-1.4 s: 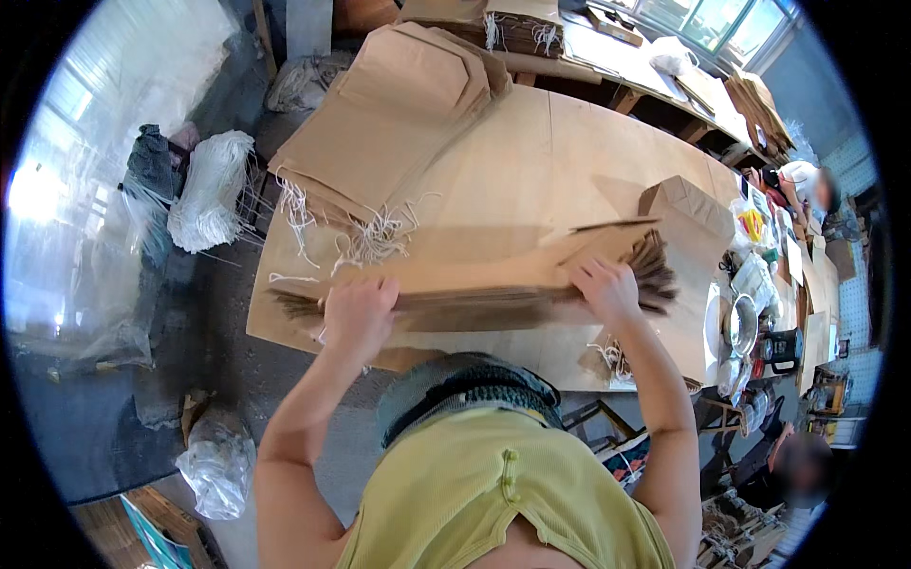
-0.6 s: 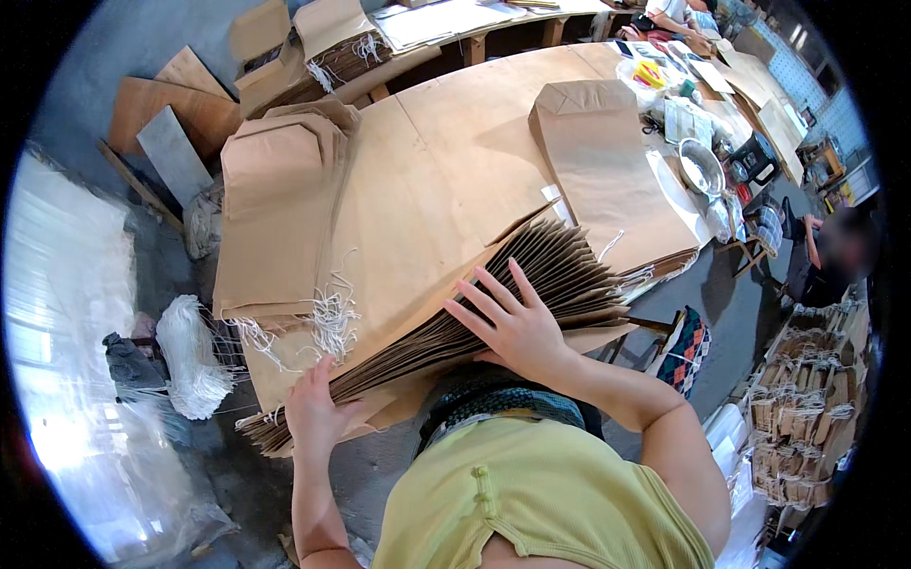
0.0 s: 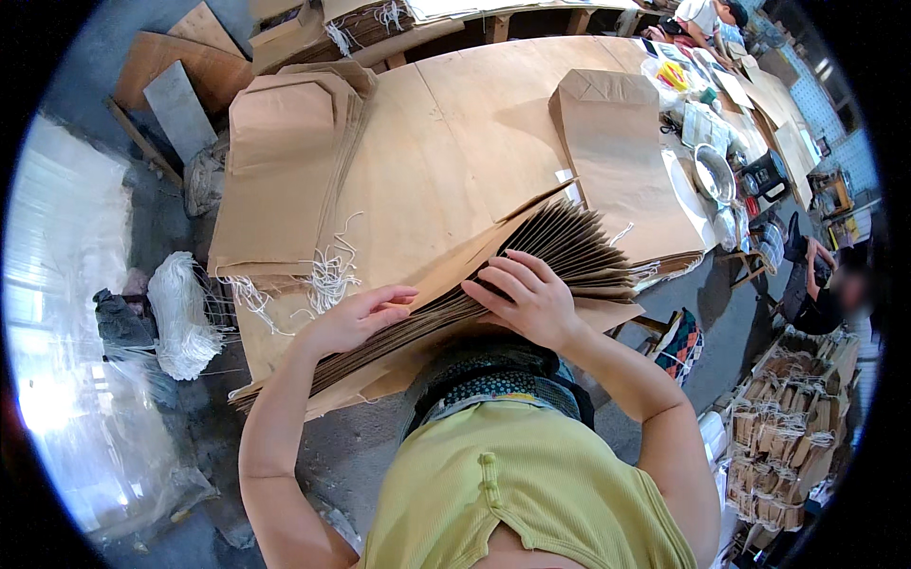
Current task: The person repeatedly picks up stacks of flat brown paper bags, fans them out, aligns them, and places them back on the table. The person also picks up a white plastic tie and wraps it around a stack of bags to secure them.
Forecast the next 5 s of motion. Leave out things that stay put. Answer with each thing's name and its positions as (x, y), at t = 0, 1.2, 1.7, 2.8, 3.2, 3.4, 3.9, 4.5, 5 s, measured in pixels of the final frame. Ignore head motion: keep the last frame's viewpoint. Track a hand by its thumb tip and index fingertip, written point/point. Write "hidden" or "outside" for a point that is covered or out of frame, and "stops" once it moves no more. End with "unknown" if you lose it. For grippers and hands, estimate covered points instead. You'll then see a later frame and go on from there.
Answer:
stack of brown paper bags: (444, 306) (418, 312) (403, 327) (395, 316) (438, 305) (443, 303) (454, 312) (458, 309) (422, 319)
left hand: (402, 309)/(412, 290) (361, 368)/(344, 345) (350, 370)/(322, 332) (250, 371)/(238, 349) (385, 365)/(370, 341) (363, 366)/(353, 349) (459, 338)/(432, 267) (486, 335)/(455, 255) (457, 299)/(458, 260)
right hand: (489, 317)/(468, 283) (500, 303)/(490, 272) (511, 297)/(495, 256) (429, 342)/(399, 290) (555, 281)/(545, 257) (551, 280)/(551, 272) (613, 280)/(619, 257) (586, 321)/(586, 294) (436, 359)/(422, 349)

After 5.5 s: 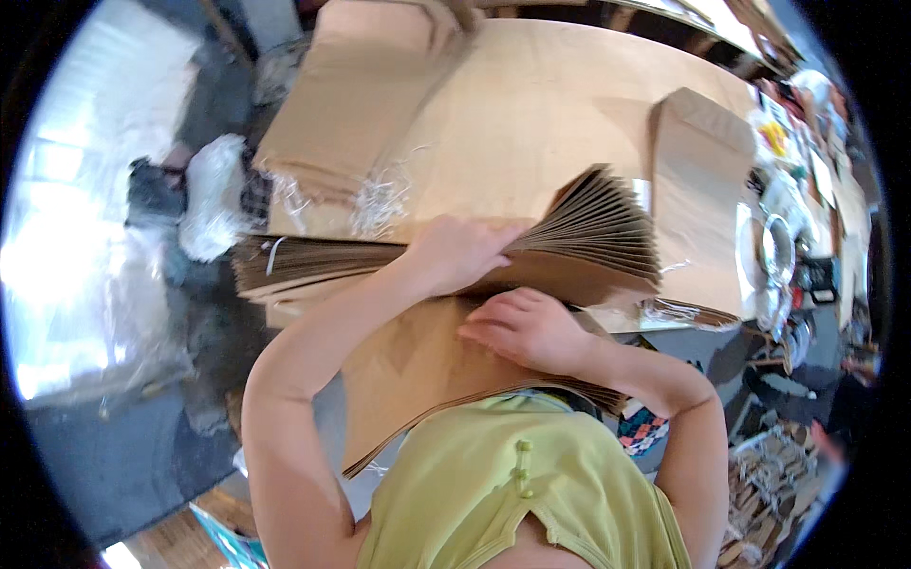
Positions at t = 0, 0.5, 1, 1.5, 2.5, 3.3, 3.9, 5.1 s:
stack of brown paper bags: (455, 277) (478, 277) (445, 268) (466, 276) (444, 277) (455, 277) (436, 278) (401, 251)
left hand: (508, 264)/(520, 226) (507, 271)/(509, 218) (509, 244)/(509, 211) (509, 268)/(515, 227) (510, 269)/(520, 229) (527, 283)/(518, 238) (371, 294)/(368, 280) (254, 233)/(277, 206)
right hand: (494, 345)/(471, 327) (609, 349)/(612, 340) (657, 364)/(656, 365) (567, 360)/(572, 309) (549, 321)/(529, 306) (548, 303)/(541, 264) (552, 289)/(559, 257) (430, 271)/(432, 226)

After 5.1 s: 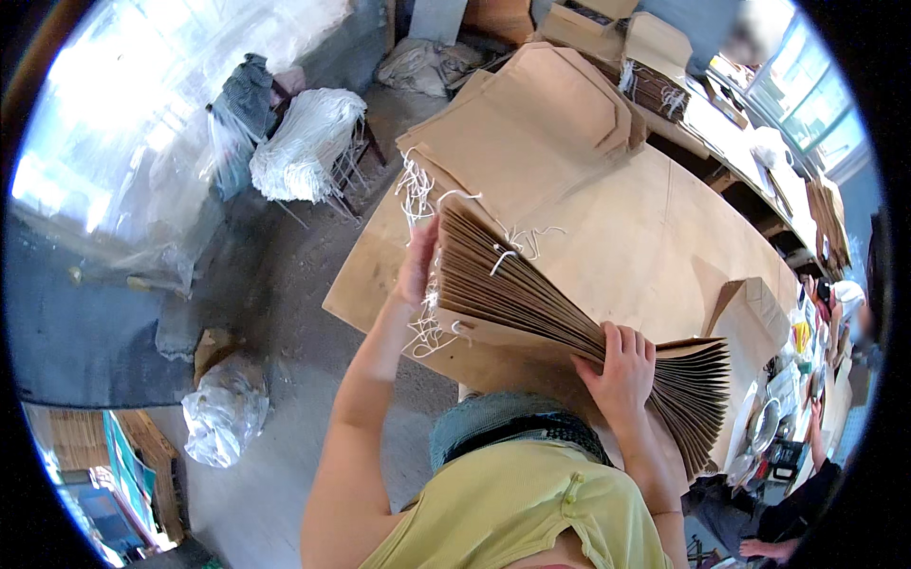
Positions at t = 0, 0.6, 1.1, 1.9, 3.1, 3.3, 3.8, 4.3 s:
stack of brown paper bags: (569, 330) (620, 367) (627, 375) (653, 393) (630, 385) (619, 384) (646, 398) (658, 401)
left hand: (416, 224)/(439, 210) (547, 353)/(575, 285) (627, 393)/(648, 361) (657, 418)/(698, 367) (649, 419)/(682, 364) (649, 421)/(674, 366) (652, 410)/(658, 387) (655, 409)/(654, 387)
right hand: (580, 357)/(608, 325) (621, 372)/(625, 357) (699, 429)/(721, 398) (710, 351)/(690, 333) (662, 451)/(665, 435) (617, 493)/(653, 463) (675, 473)/(711, 466) (678, 472)/(690, 468)

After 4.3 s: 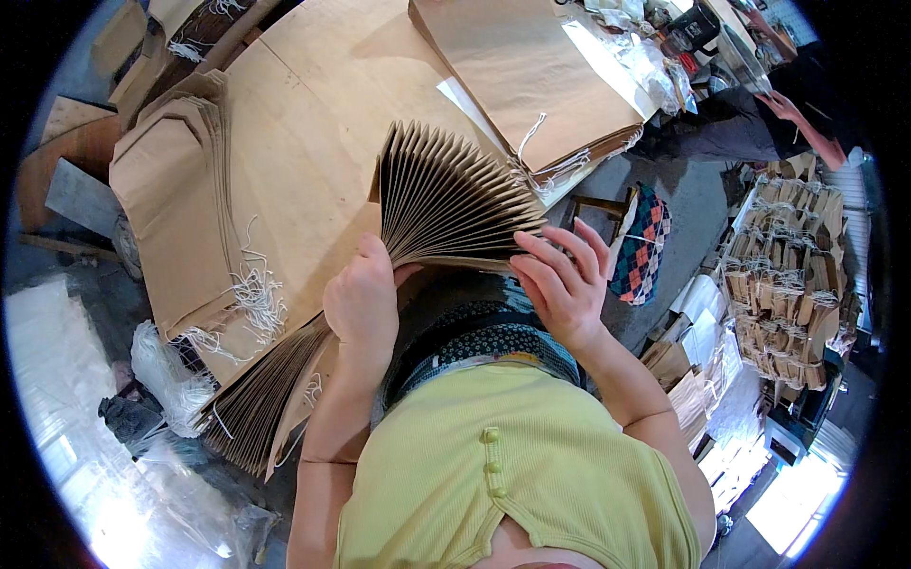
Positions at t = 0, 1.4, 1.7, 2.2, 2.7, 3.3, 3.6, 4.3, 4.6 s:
stack of brown paper bags: (377, 277) (354, 282) (351, 283) (347, 287) (345, 291) (291, 345) (290, 352) (355, 336) (455, 203)
left hand: (413, 258)/(371, 261) (415, 260)/(375, 255) (415, 261)/(375, 255) (416, 261)/(375, 250) (416, 257)/(377, 256) (386, 272)/(354, 216) (306, 346)/(297, 336) (362, 306)/(366, 296) (172, 313)/(177, 296)
right hand: (523, 270)/(521, 259) (479, 244)/(475, 206) (474, 240)/(473, 202) (459, 239)/(454, 196) (451, 243)/(443, 196) (427, 242)/(409, 216) (437, 243)/(413, 217) (465, 323)/(458, 307) (564, 258)/(526, 223)

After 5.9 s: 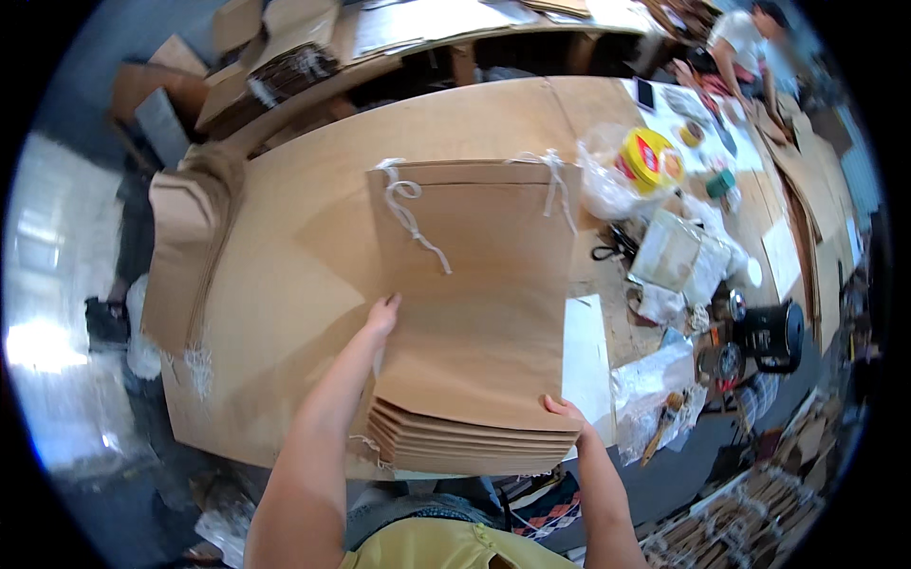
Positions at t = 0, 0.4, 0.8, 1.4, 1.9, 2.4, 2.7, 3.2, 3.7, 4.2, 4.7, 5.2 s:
stack of brown paper bags: (185, 253) (185, 253) (185, 253) (185, 253) (185, 253) (192, 265) (184, 268) (194, 329) (198, 348) (166, 325) (177, 417) (149, 443)
left hand: (399, 295)/(395, 299) (363, 368)/(366, 363) (332, 508)/(340, 505) (251, 509)/(256, 506) (180, 420)/(186, 422) (171, 289)/(181, 290) (166, 291)/(173, 288) (170, 379)/(181, 374) (179, 341)/(188, 338) (129, 349)/(121, 329) (154, 444)/(144, 410) (164, 446)/(151, 422)
right hand: (547, 398)/(537, 401) (609, 383)/(604, 388) (487, 449)/(492, 457) (285, 462)/(293, 458) (226, 418)/(233, 415) (233, 330)/(248, 336) (223, 330)/(235, 344) (263, 424)/(276, 427) (262, 362)/(270, 371) (223, 373)/(225, 374) (226, 437)/(227, 437) (177, 458)/(160, 434)

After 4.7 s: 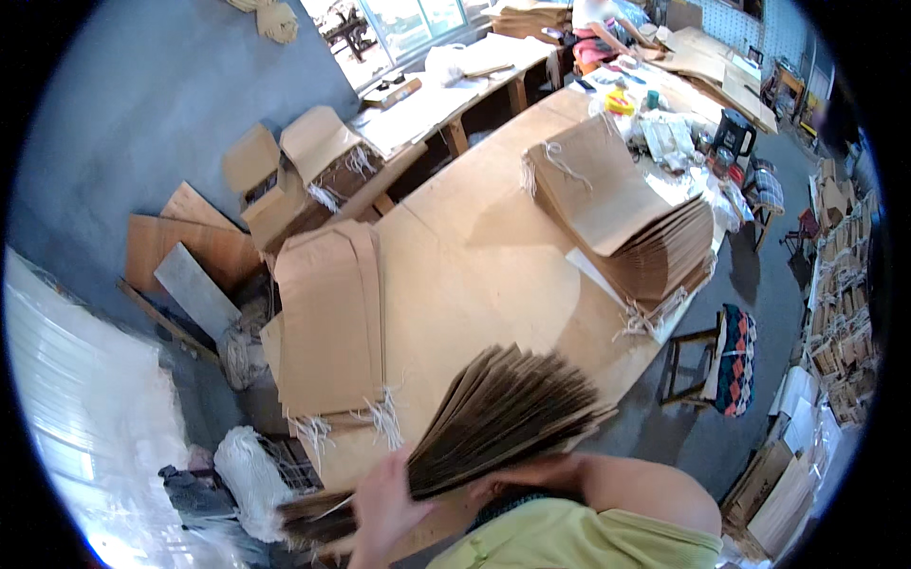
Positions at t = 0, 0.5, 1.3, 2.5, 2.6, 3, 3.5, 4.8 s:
stack of brown paper bags: (441, 455) (426, 504) (408, 509) (391, 503) (387, 504) (421, 490) (435, 499) (439, 488)
left hand: (433, 504)/(405, 452) (435, 513)/(412, 478) (375, 522)/(361, 506) (311, 527)/(323, 503) (291, 537)/(302, 511) (407, 506)/(388, 484) (384, 525)/(369, 506) (452, 491)/(421, 477)
right hand: (469, 495)/(470, 495) (484, 487)/(455, 459) (520, 459)/(489, 419) (414, 505)/(375, 483) (413, 506)/(378, 484) (497, 447)/(486, 422) (450, 491)/(446, 481) (552, 349)/(530, 350)

